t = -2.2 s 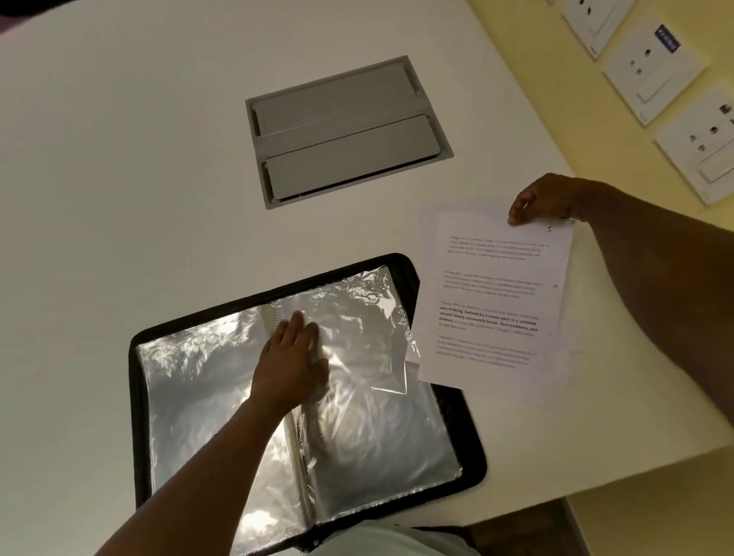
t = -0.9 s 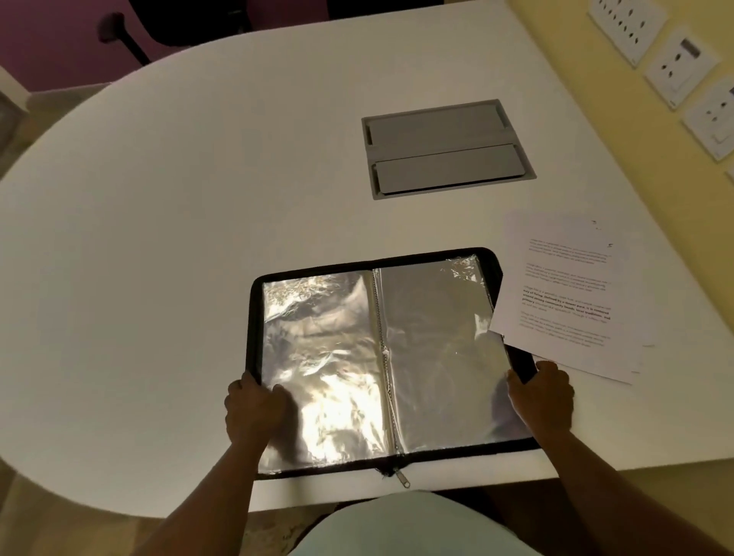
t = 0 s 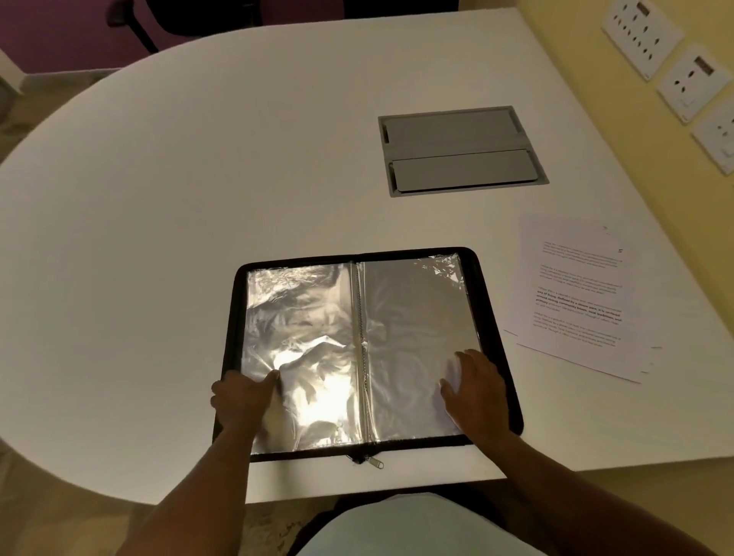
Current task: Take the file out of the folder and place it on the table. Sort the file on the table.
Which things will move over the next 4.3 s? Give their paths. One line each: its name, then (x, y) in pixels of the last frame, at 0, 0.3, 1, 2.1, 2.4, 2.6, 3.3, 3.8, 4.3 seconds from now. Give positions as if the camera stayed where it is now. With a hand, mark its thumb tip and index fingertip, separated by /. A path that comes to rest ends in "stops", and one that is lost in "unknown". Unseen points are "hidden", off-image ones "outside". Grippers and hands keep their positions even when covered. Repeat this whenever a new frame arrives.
black zip folder with plastic sleeves: (364, 353) (364, 352) (358, 352) (355, 354) (349, 346) stops
stack of printed papers: (581, 298) (581, 298) (581, 298) (581, 298) (581, 298) (581, 298) (578, 290) (580, 270) (627, 146)
left hand: (279, 372)/(241, 384) (275, 374)/(256, 374) (425, 345)/(429, 331) (281, 365)/(245, 351) (425, 328)/(412, 299) (498, 313)/(489, 287) (549, 275)/(533, 274) (538, 244)/(513, 244) (558, 169)/(558, 150)
right hand: (441, 384)/(458, 358) (430, 385)/(443, 357) (436, 317)/(413, 330) (543, 333)/(571, 331) (574, 313)/(600, 309) (591, 303)/(623, 299) (603, 290)/(617, 301) (624, 271)/(620, 259) (658, 193)/(677, 166)

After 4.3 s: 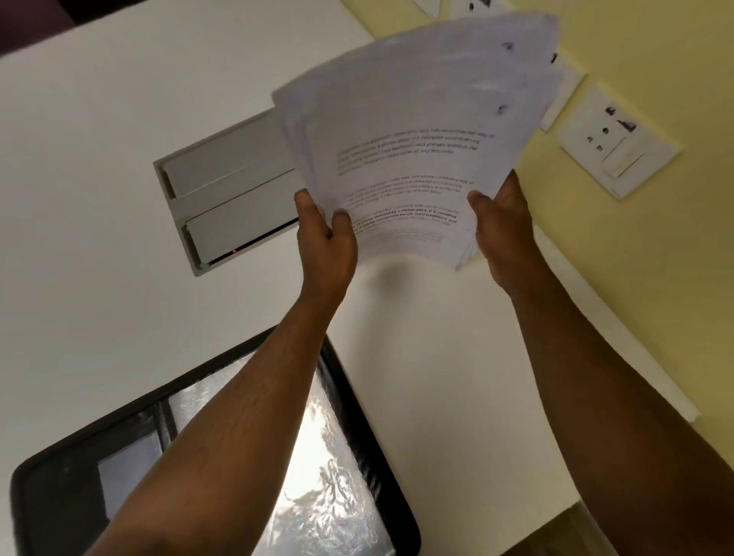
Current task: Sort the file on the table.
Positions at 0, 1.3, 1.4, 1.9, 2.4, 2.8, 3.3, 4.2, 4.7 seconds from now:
black zip folder with plastic sleeves: (201, 499) (201, 499) (201, 499) (201, 499) (201, 499) (201, 499) (220, 509) (429, 395) (454, 369)
stack of printed papers: (411, 155) (304, 158) (258, 167) (184, 263) (187, 270) stops
left hand: (338, 215)/(328, 191) (263, 207)/(253, 193) (218, 211)/(209, 200) (138, 282)/(139, 270) (117, 375)/(99, 354) (92, 554)/(58, 548) outside (265, 488)/(259, 460) (323, 472)/(315, 448)
right hand: (470, 200)/(480, 158) (371, 183)/(371, 159) (327, 181)/(328, 160) (228, 241)/(231, 229) (282, 296)/(280, 294) (332, 390)/(352, 367) (372, 441)/(383, 434) (598, 329)/(595, 347) (566, 332)/(597, 313)

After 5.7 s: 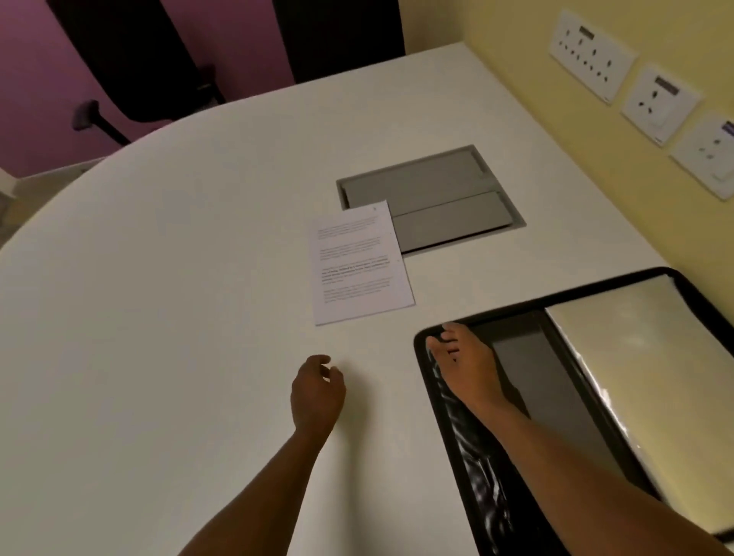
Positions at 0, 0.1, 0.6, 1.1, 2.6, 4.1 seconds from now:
stack of printed papers: (357, 261) (357, 261) (354, 254) (357, 258) (305, 492) (281, 472)
left hand: (333, 368)/(326, 359) (325, 344)/(312, 334) (336, 270)/(310, 278) (325, 270)/(324, 259) (257, 507)/(247, 523) (228, 483)/(236, 469)
right hand: (429, 341)/(441, 327) (412, 323)/(426, 308) (383, 263)/(409, 257) (381, 272)/(409, 258) (377, 471)/(372, 499) (345, 442)/(351, 440)

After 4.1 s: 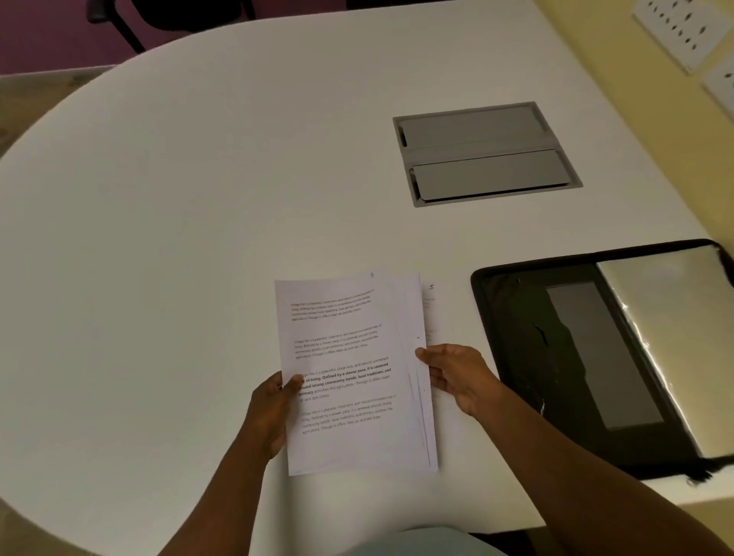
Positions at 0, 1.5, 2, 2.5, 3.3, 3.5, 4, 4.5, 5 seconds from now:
stack of printed papers: (356, 373) (346, 372) (341, 369) (339, 368) (340, 401) (340, 401) (349, 385) (378, 389) (378, 389)
printed sheet numbered 1: hidden hidden (390, 338) (445, 295) (397, 300) (373, 334) (384, 316) (348, 256) (291, 204)
left hand: (301, 378)/(307, 369) (293, 381)/(297, 369) (291, 381)/(292, 369) (289, 381)/(292, 374) (334, 309)/(341, 311) (313, 343)/(310, 337) (313, 336)/(308, 342) (293, 276)/(289, 268) (246, 220)/(244, 215)
right hand: (417, 353)/(419, 354) (434, 349)/(444, 342) (406, 339)/(411, 346) (456, 280)/(461, 289) (448, 262)/(439, 271) (425, 310)/(423, 318) (428, 293)/(429, 309) (398, 233)/(392, 237) (330, 179)/(326, 182)

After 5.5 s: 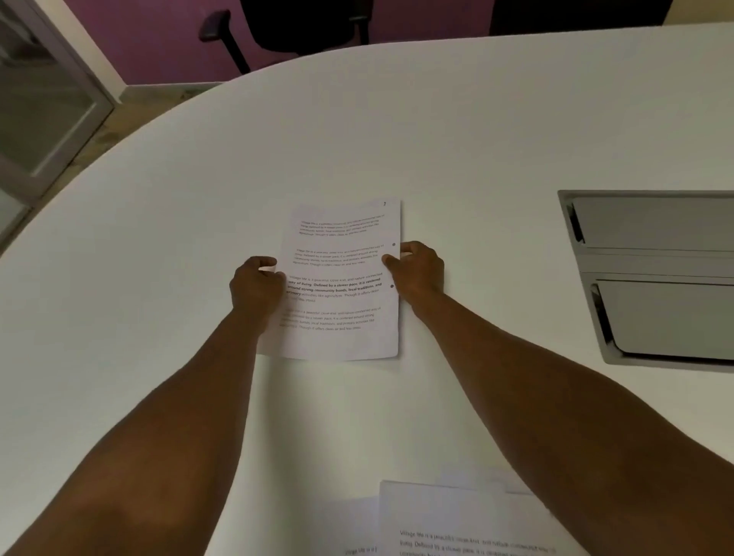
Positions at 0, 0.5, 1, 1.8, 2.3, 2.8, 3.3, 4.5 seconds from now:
stack of printed papers: (447, 525) (447, 525) (447, 525) (447, 525) (447, 506) (427, 523) (443, 537) outside
left hand: (277, 273)/(276, 262) (312, 287)/(281, 262) (357, 417)/(321, 373) outside outside outside outside outside
right hand: (387, 254)/(401, 246) (349, 283)/(372, 246) (443, 394)/(455, 368) outside outside outside outside outside

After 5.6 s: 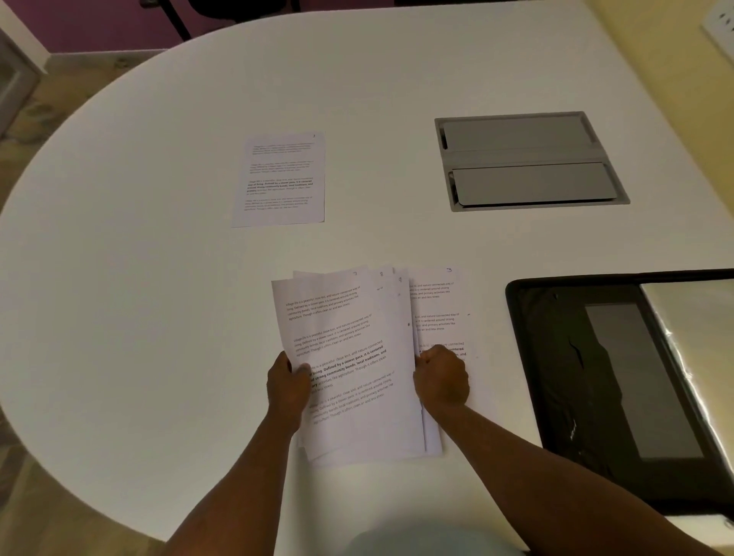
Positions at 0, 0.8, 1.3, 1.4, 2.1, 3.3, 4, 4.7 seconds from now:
printed sheet numbered 2: hidden (464, 334) (507, 309) (534, 271) (427, 325) (370, 173) (367, 172) (342, 168)
left hand: (305, 370)/(304, 351) (324, 373)/(306, 351) (366, 376)/(351, 350) (365, 377)/(351, 355) (374, 323)/(375, 325) (329, 165)/(321, 170) (344, 181)/(325, 172) (314, 178)/(296, 165)
right hand: (418, 360)/(423, 362) (500, 309)/(501, 317) (566, 274)/(565, 287) (582, 251)/(579, 260) (482, 302)/(476, 311) (412, 160)/(410, 161) (381, 184)/(403, 162) (352, 181)/(377, 160)

